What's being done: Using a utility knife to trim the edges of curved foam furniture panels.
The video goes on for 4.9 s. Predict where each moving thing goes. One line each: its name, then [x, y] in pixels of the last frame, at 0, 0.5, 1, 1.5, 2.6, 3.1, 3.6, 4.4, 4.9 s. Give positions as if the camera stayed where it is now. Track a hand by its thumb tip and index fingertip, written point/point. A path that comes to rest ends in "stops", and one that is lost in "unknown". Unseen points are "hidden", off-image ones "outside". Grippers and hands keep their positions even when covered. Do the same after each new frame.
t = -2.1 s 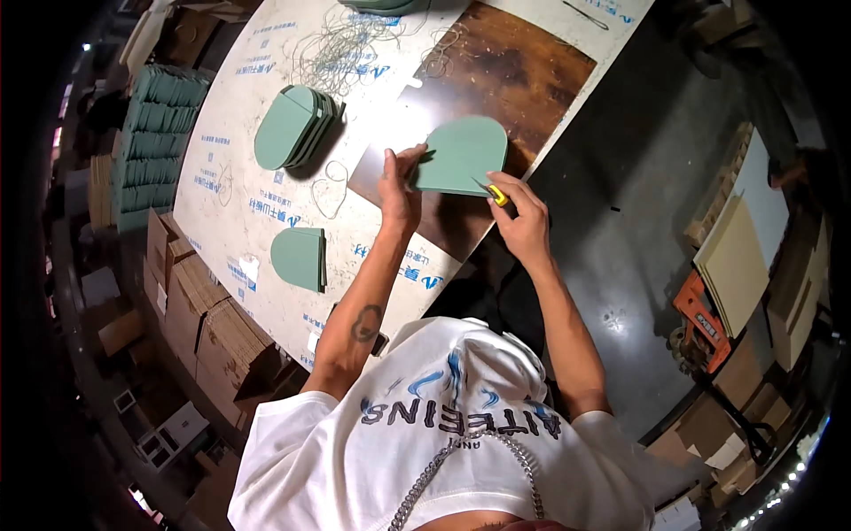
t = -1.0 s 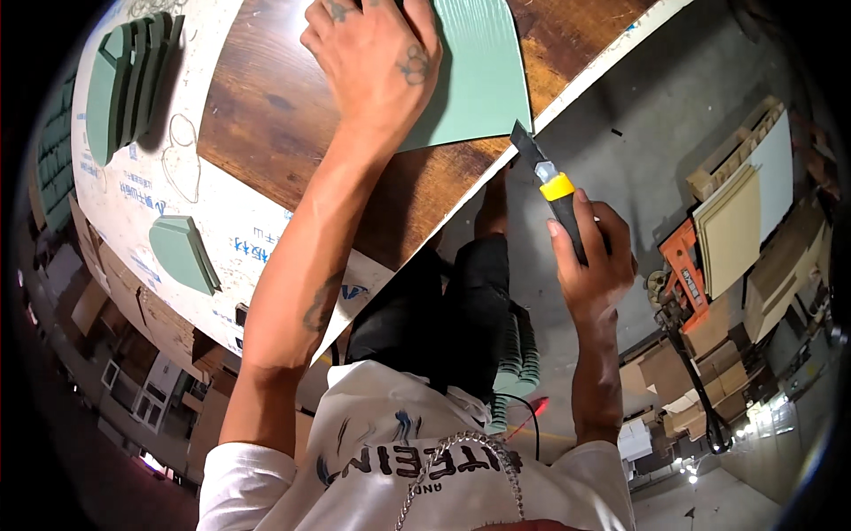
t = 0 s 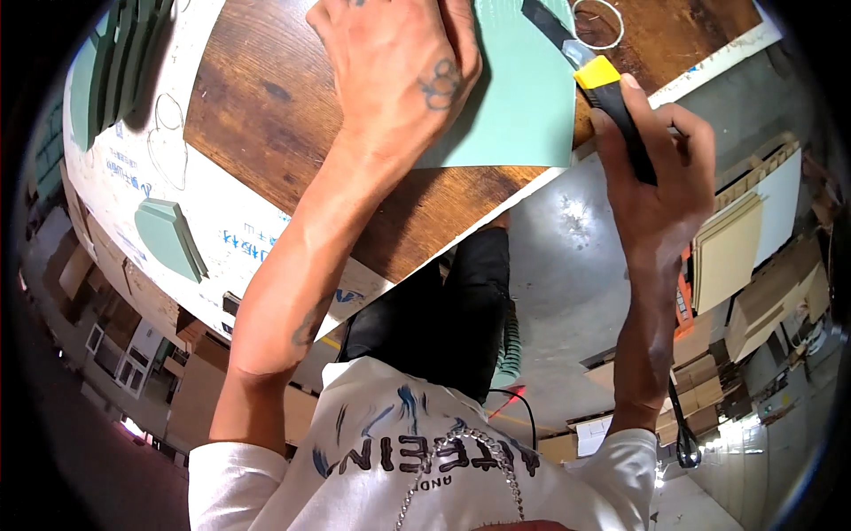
green arch-shaped foam panel: [489, 77] [461, 100] [458, 96] [434, 85] [431, 61] [430, 55] [427, 54] stops
yellow and black utility knife: [600, 80] [569, 178] [581, 129] [599, 139] [569, 28] [610, 118] [606, 83] [600, 78] [567, 19]
thin curled edge strip: [597, 24] [581, 122] [576, 80] [617, 107] outside [623, 103] [571, 8] [658, 74] outside
left hand: outside [459, 21]/outside [451, 23]/outside [498, 7]/outside [432, 14]/outside [391, 5]/[328, 7] [386, 20]/[328, 9] [359, 21]/[311, 12] [361, 33]/[313, 13]
right hand: [595, 130]/[617, 91] [551, 216]/[587, 185] [575, 165]/[605, 125] [598, 173]/[624, 130] [599, 77]/[603, 21] [605, 162]/[627, 111] [617, 122]/[624, 59] [612, 127]/[619, 60] [594, 59]/outside

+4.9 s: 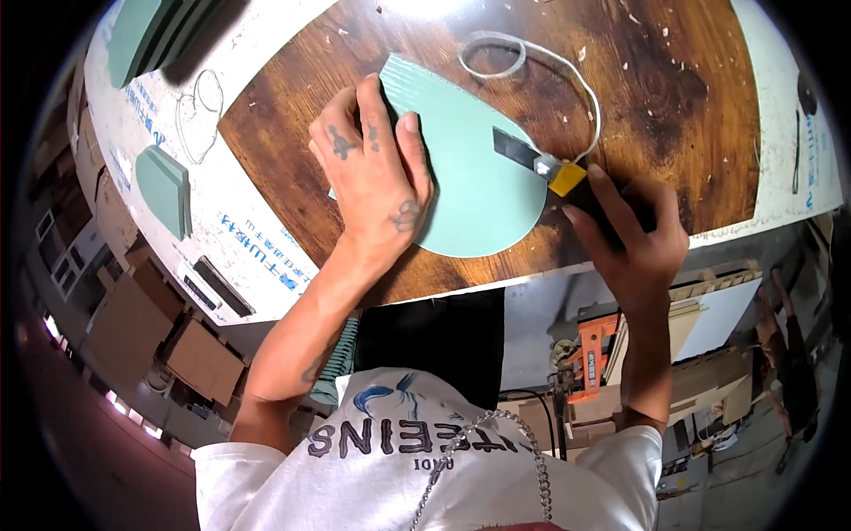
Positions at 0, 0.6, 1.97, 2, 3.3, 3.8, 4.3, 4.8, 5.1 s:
green arch-shaped foam panel: [445, 162] [462, 151] [454, 168] [459, 168] [414, 150] [435, 105] stops
yellow and black utility knife: [569, 179] [552, 230] [623, 163] [623, 202] [705, 33] [519, 252] [510, 249] [512, 207] [531, 117]
thin curled edge strip: [545, 60] [591, 134] [647, 104] [648, 146] [534, 9] stops
left hand: [406, 117]/[376, 78] [457, 81]/[418, 50] [423, 103]/[437, 71] [425, 103]/[441, 70] [306, 112]/[340, 102] [419, 70]/[381, 19] [402, 62]/[378, 8] [397, 72]/[384, 17] [399, 69]/[388, 14]
right hand: [572, 213]/[589, 168] [547, 265]/[575, 226] [586, 189]/[627, 172] [582, 219]/[617, 207] [670, 54]/[687, 30] [510, 277]/[536, 247] [504, 275]/[521, 251] [511, 240]/[526, 208] [532, 163]/[544, 125]

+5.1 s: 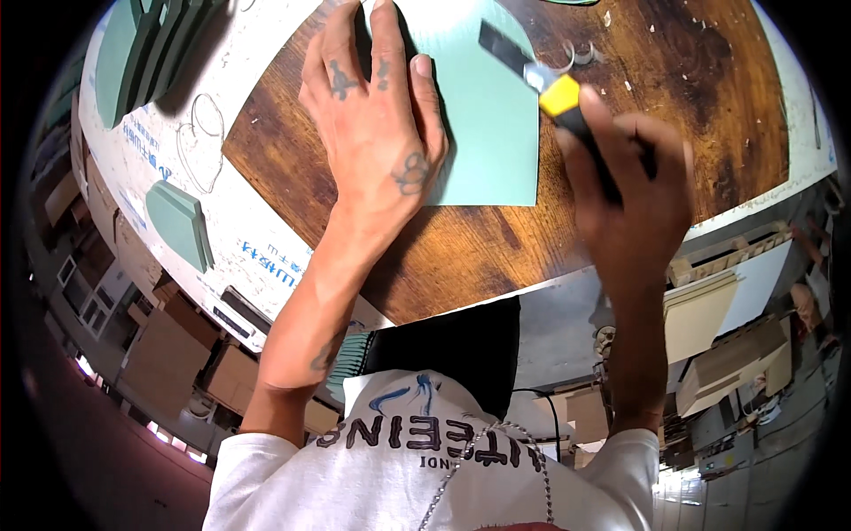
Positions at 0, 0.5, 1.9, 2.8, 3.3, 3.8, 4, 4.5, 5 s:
green arch-shaped foam panel: [459, 104] [442, 122] [458, 132] [470, 135] [456, 136] [450, 128] [431, 129] [455, 133] [483, 142]
yellow and black utility knife: [561, 98] [551, 220] [567, 240] [583, 105] [612, 164] [570, 89] [543, 55] outside [634, 90]
left hand: [411, 63]/[387, 5] [416, 64]/[374, 26] [437, 89]/[407, 44] [440, 98]/[436, 55] [421, 95]/[350, 72] [418, 104]/[364, 66] [427, 101]/[353, 66] [447, 88]/[396, 50] [477, 94]/[444, 46]
right hand: [569, 149]/[578, 105] [543, 245]/[566, 215] [564, 263]/[584, 234] [599, 152]/[604, 103] [623, 206]/[632, 155] [602, 122]/[579, 63] [559, 78]/[520, 22] outside [622, 115]/[654, 105]

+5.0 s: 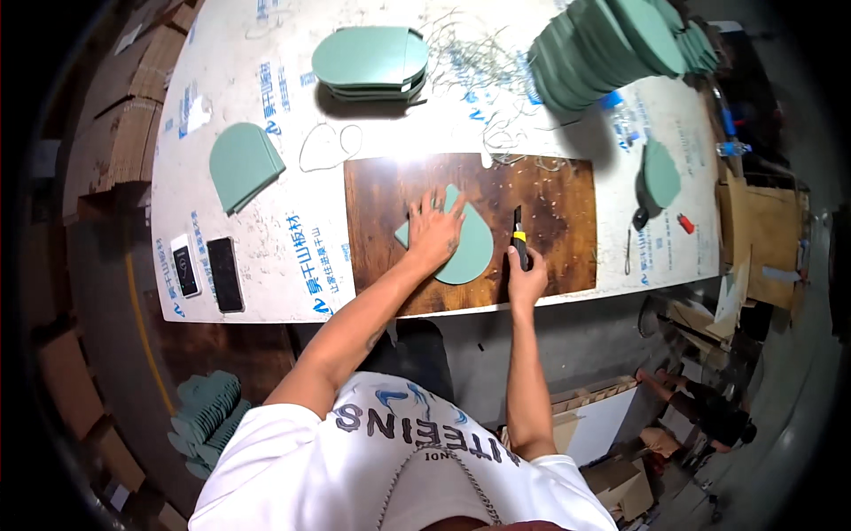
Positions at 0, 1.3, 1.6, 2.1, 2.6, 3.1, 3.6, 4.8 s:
green arch-shaped foam panel: [452, 239] [380, 367] [348, 390] [337, 400] [227, 364] [228, 393] [297, 318] [298, 396]
left hand: [460, 219]/[460, 194] [254, 319]/[286, 282] [229, 375]/[252, 335] [189, 403]/[243, 377] [194, 208]/[227, 249] [194, 252]/[190, 325] [323, 185]/[314, 273] [154, 402]/[202, 311]
right hand: [511, 247]/[526, 248] [495, 446]/[456, 393] [479, 449]/[445, 382] [489, 435]/[457, 371] [364, 511]/[332, 458] [406, 460]/[374, 421] [449, 410]/[424, 359] [451, 444]/[420, 393]

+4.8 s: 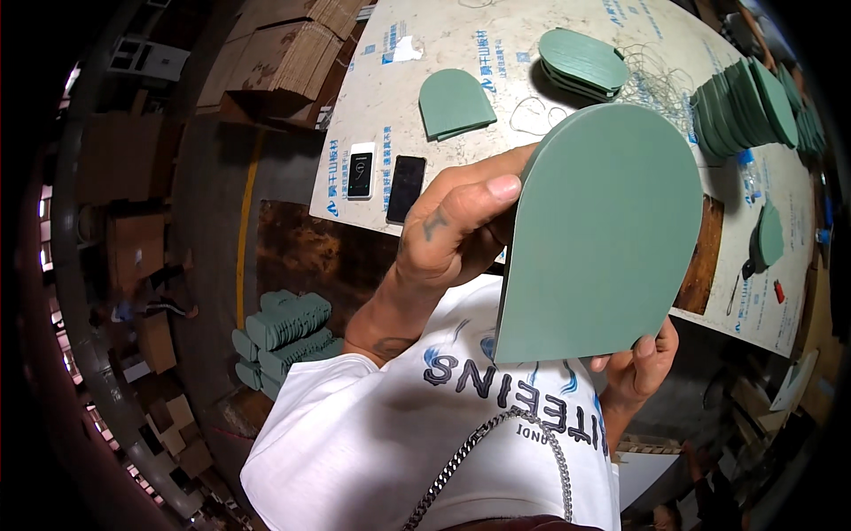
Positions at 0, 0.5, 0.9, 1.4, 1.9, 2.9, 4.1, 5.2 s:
green arch-shaped foam panel: [598, 239] [625, 222] [659, 258] [776, 248] [774, 228] [774, 228] [774, 228] hidden
yellow and black utility knife: [665, 256] [665, 256] [665, 256] [665, 256] [665, 256] [568, 356] [553, 371] [559, 327]
green arch-shaped foam panel: [580, 57] [580, 57] [580, 57] [580, 57] [580, 57] [579, 58] [576, 254] [578, 270]
left hand: [500, 181]/[568, 145] [550, 154]/[573, 129] [675, 202]/[662, 206] [609, 167]/[595, 172] [573, 124]/[554, 131] [566, 62]/[559, 63] [555, 245]/[557, 226] [574, 271]/[590, 239]
right hand: [649, 338]/[625, 301] [649, 335]/[632, 302] [689, 270]/[689, 252] [761, 267]/[757, 262] [661, 249]/[677, 241] [570, 355]/[573, 346] [558, 369]/[561, 358] [544, 329]/[547, 335]

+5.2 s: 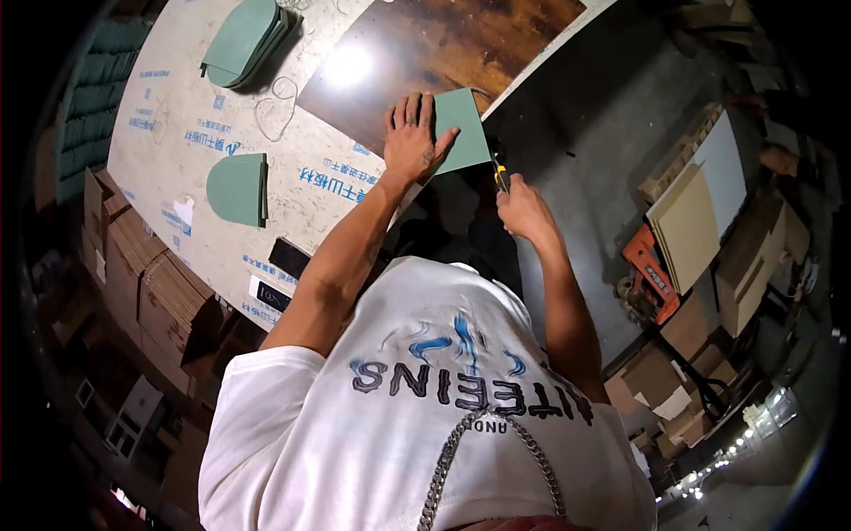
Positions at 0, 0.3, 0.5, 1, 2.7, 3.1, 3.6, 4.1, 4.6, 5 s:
yellow and black utility knife: [503, 179] [499, 185] [501, 187] [503, 197] [495, 182] [489, 195] [489, 216] [505, 162] [530, 91] [526, 134]
green arch-shaped foam panel: [445, 131] [447, 130] [448, 129] [453, 127] [433, 130] [430, 130] [438, 131] [449, 136] [469, 64] [460, 69]
left hand: [455, 129]/[428, 96] [453, 131]/[425, 97] [453, 132]/[426, 97] [450, 131]/[421, 94] [447, 122]/[421, 92] [447, 123]/[421, 95] [452, 124]/[424, 94] [449, 119]/[417, 109] [410, 75]/[422, 59] [435, 61]/[420, 40]
right hand: [502, 191]/[512, 189] [497, 204]/[511, 198] [496, 205]/[509, 199] [484, 190]/[496, 180] [492, 183]/[499, 180] [483, 203]/[495, 206] [483, 221]/[489, 216] [486, 150]/[492, 143] [505, 87]/[514, 72] [514, 139]/[521, 132]

